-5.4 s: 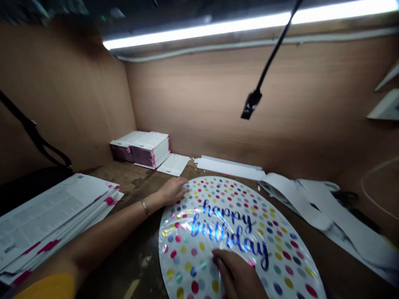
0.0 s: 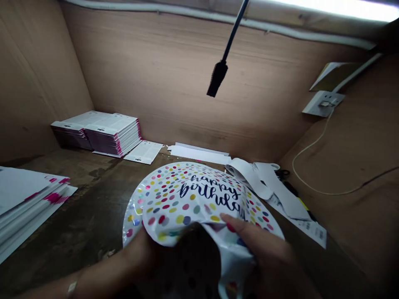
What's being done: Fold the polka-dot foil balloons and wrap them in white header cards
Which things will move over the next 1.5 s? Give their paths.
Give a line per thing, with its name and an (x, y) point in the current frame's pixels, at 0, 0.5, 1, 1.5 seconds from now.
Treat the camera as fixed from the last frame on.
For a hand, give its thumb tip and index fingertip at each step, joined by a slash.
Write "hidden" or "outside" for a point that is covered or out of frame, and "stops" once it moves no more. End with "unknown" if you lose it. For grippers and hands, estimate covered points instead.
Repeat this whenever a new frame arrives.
polka-dot happy birthday foil balloon: (203, 203) (197, 220) (192, 221) (194, 203)
left hand: (162, 223)/(158, 198) (150, 232)/(166, 225) (137, 229)/(153, 227) (149, 190)/(144, 195)
right hand: (226, 256)/(215, 220) (210, 271)/(194, 242) (247, 256)/(231, 234) (238, 210)/(242, 221)

